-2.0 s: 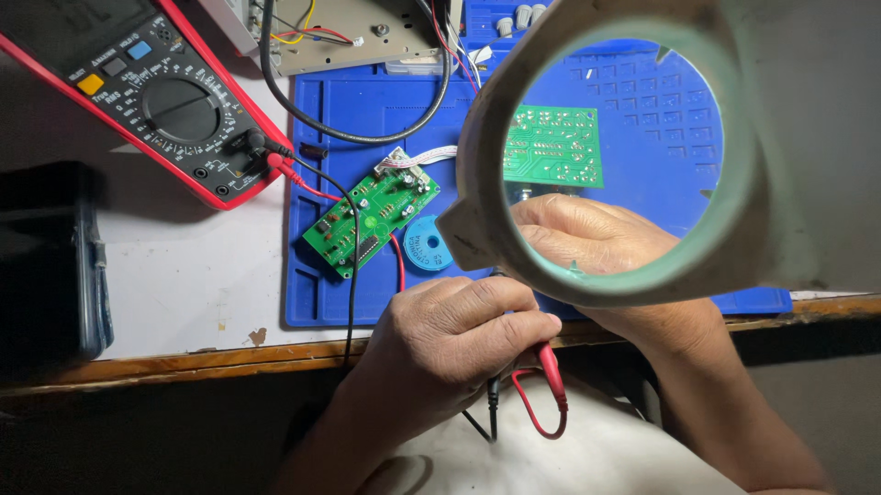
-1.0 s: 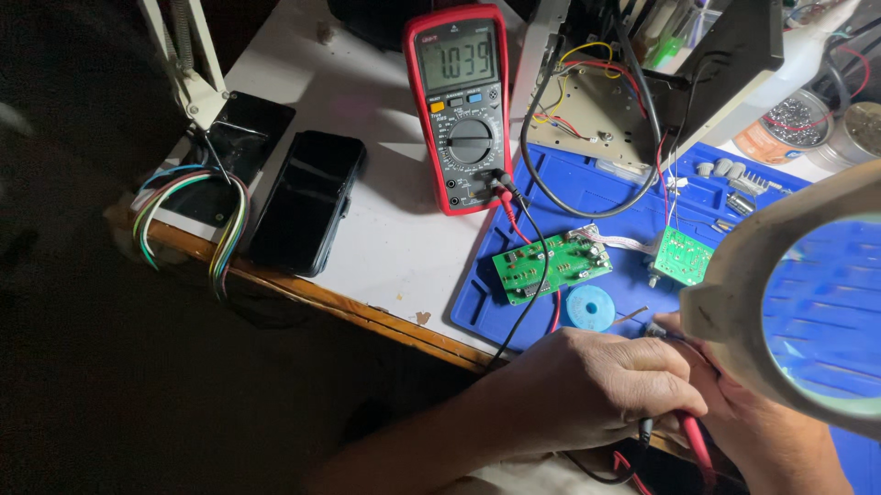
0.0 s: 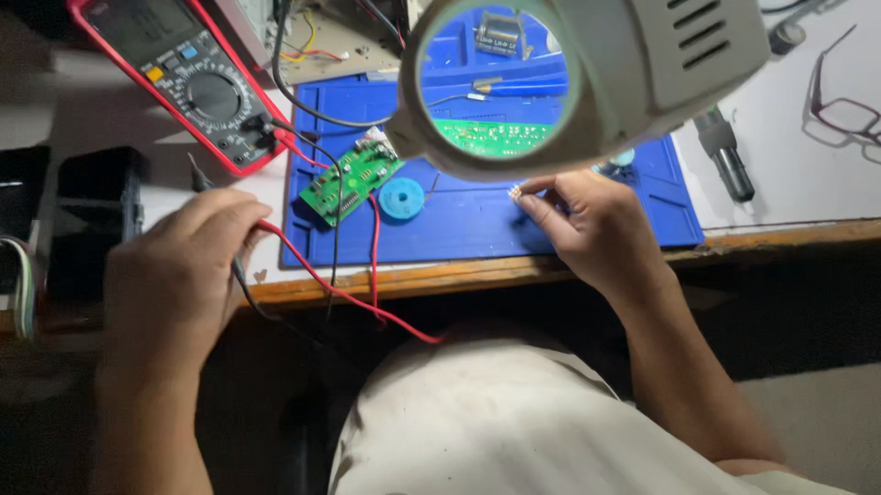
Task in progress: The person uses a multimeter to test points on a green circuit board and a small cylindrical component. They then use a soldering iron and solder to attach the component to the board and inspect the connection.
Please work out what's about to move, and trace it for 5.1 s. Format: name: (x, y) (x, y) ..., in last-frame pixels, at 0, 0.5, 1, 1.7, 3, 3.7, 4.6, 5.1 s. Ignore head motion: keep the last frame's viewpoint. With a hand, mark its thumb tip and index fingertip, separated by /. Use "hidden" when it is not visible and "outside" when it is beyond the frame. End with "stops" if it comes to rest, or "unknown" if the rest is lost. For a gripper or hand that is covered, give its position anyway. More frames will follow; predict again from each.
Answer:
red multimeter probe: (259, 224) (235, 201) (219, 199) stops
black multimeter probe: (202, 186) (225, 210) (219, 205) stops
small metal potentiometer: (516, 194) (549, 217) (506, 222) (443, 141) hidden hidden hidden hidden
left hand: (260, 235)/(268, 214) (192, 232)/(221, 189) (474, 272)/(461, 232) (468, 155)/(451, 130) (445, 137)/(434, 146) (443, 116)/(428, 124) (448, 109)/(427, 118) (452, 109)/(428, 119)
right hand: (524, 210)/(525, 201) (553, 231)/(555, 225) (509, 236)/(521, 230) (631, 158)/(597, 105) (495, 128)/(467, 125) (500, 119)/(464, 113) (492, 126)/(464, 131) (494, 121)/(467, 127)

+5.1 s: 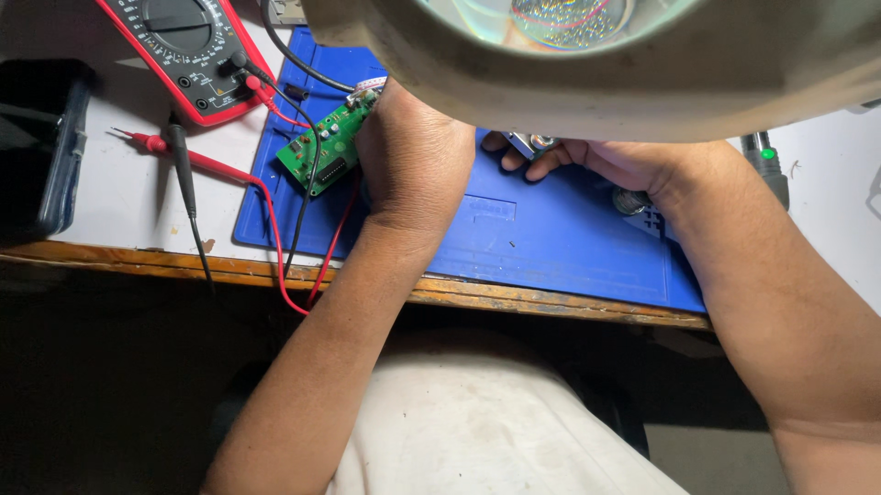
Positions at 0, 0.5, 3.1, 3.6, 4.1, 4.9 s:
green circuit board with a row of knobs: (530, 143) (525, 144) (503, 110) stops
yellow and blue soldering iron: hidden hidden hidden outside (787, 122) (732, 139)
right hand: (522, 129)/(490, 126) (523, 137)/(508, 127) outside outside outside/(834, 122) (833, 158)/(776, 144)

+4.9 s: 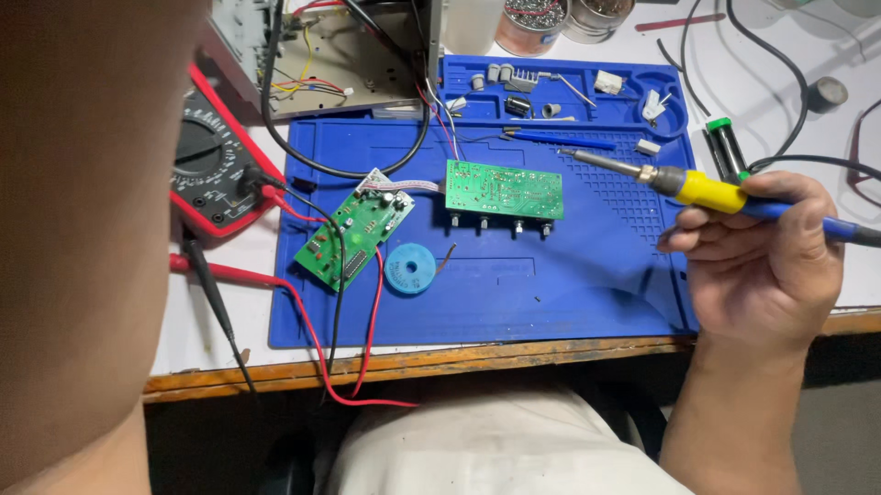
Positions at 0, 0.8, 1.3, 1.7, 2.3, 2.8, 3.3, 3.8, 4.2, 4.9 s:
yellow and blue soldering iron: (716, 194) (642, 235) (569, 221) (569, 223) (612, 256) stops
spool of solder wire: hidden (421, 101) (515, 272) (499, 285) (465, 236) (468, 237) (472, 238) (475, 238) (482, 237) (471, 253)
left hand: (472, 73)/(467, 68) (495, 214)/(495, 192) (531, 305)/(532, 259) (525, 312)/(510, 267) (452, 257)/(461, 213) (451, 260)/(464, 214) (455, 260)/(468, 217) (457, 258)/(470, 217) (462, 253)/(478, 215) (473, 278)/(470, 238)
right hand: (810, 213)/(755, 194) (707, 259)/(672, 236) (565, 277)/(572, 277) (563, 275)/(571, 280) (653, 279)/(646, 260) (648, 282)/(641, 263) stops

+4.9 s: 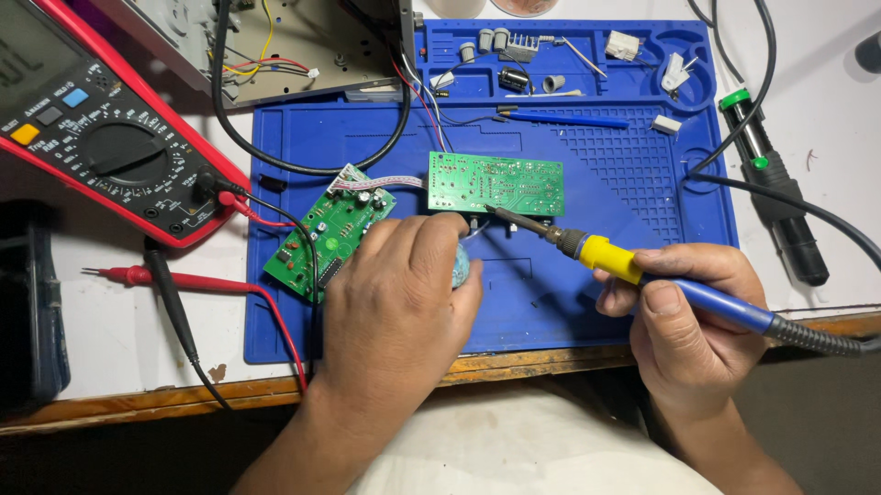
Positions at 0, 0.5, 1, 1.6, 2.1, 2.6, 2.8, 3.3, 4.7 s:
yellow and blue soldering iron: (615, 260) (641, 248) (641, 245) (622, 239) (632, 213) (637, 195) (637, 195) (636, 195) (646, 195)
left hand: (463, 285)/(456, 245) (452, 239)/(468, 177) (478, 219)/(458, 185) (461, 179)/(461, 187) (457, 177)/(459, 189) (455, 176)/(456, 190) (447, 184)/(455, 194) stops
right hand: (657, 295)/(654, 269) (692, 289)/(685, 257) (690, 285)/(681, 253) (669, 274)/(656, 242) (700, 233)/(669, 204) (721, 202)/(670, 184) (721, 201)/(673, 182) (721, 201)/(671, 182) (738, 206)/(687, 185)

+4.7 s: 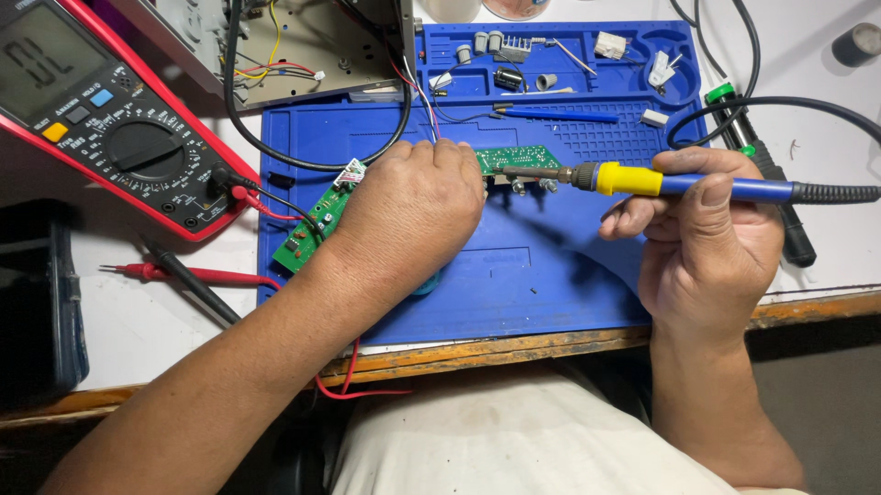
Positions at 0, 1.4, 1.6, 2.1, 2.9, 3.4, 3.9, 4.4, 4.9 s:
yellow and blue soldering iron: (635, 180) (647, 203) (648, 201) (662, 201) (624, 229) (605, 231) stops
spool of solder wire: hidden (414, 208) (415, 209) (455, 227) (450, 237) (450, 239) (455, 236) (459, 234) (462, 233)
left hand: (447, 178)/(455, 189) (442, 287)/(407, 247) (414, 250)/(393, 221) (474, 268)/(447, 213) (463, 240)/(458, 221) (466, 235)/(452, 234) (472, 234)/(448, 239) stops
right hand: (719, 184)/(673, 170) (735, 223)/(688, 196) (737, 225)/(689, 196) (751, 234)/(701, 203) (683, 252)/(658, 234) (658, 255)/(640, 234) stops

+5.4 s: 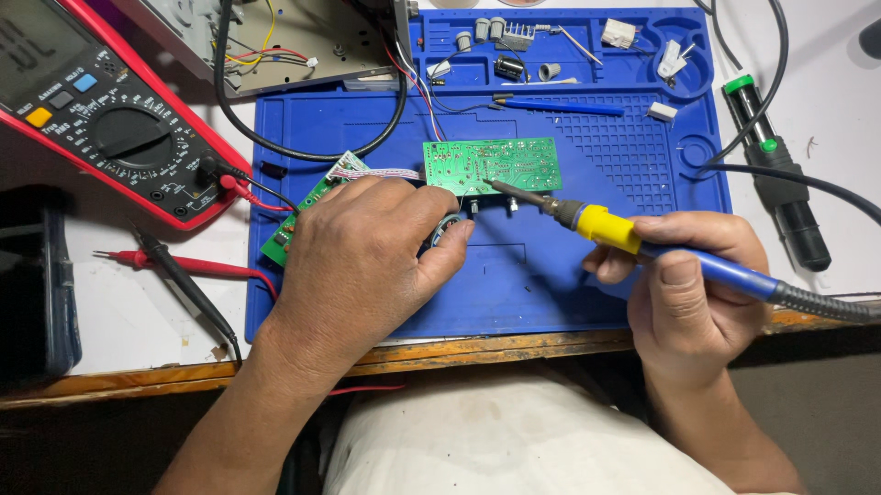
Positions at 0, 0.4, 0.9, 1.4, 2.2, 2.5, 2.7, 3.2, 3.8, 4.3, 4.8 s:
yellow and blue soldering iron: (614, 231) (601, 235) (592, 234) (591, 235) (591, 235) (609, 231) (611, 231) (729, 259) (843, 264) outside outside
spool of solder wire: (445, 231) (445, 229) (450, 230) (453, 227) (445, 224) (392, 225) (339, 203) (352, 157) hidden hidden (656, 197)
left hand: (462, 229)/(439, 230) (463, 229)/(434, 234) (469, 231)/(437, 235) (473, 232)/(436, 236) (464, 224)/(429, 232) (416, 220)/(398, 208) (360, 203)/(352, 172) (374, 190)/(374, 125) (615, 255)/(625, 258) (617, 188)/(642, 180) (611, 347)/(618, 311)
right hand: (669, 265)/(649, 236) (659, 270)/(637, 238) (646, 274)/(633, 240) (646, 274)/(633, 239) (647, 274)/(633, 240) (673, 272)/(651, 237) (677, 272)/(653, 235) (816, 304)/(783, 258) outside outside outside

